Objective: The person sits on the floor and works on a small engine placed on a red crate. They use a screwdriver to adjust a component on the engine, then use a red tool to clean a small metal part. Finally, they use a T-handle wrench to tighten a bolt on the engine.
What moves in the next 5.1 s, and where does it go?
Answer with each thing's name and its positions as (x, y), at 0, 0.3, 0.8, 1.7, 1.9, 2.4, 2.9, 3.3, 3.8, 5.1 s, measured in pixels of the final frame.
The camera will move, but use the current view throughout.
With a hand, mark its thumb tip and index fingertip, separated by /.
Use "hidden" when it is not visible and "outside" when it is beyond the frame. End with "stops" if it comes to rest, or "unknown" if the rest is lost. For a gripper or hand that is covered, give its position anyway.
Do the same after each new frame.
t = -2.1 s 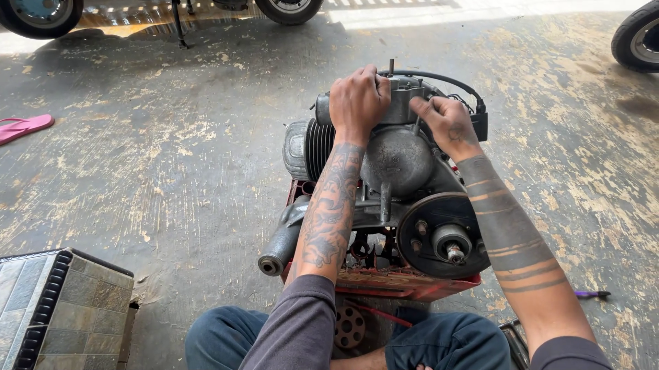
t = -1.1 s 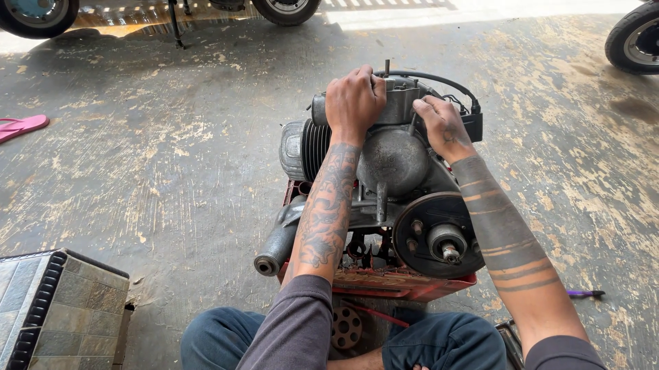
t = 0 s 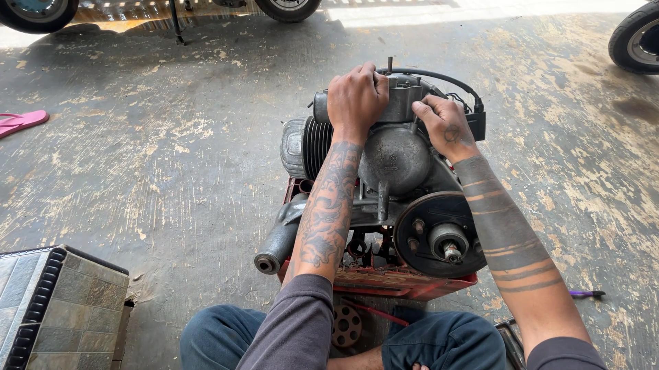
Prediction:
left hand: (374, 74)/(369, 82) (374, 75)/(370, 83) (374, 74)/(370, 83) (374, 74)/(370, 83) (375, 75)/(369, 83) (373, 74)/(369, 82) (373, 72)/(368, 80) (372, 71)/(369, 79) (374, 70)/(369, 78) (406, 104)/(375, 72)

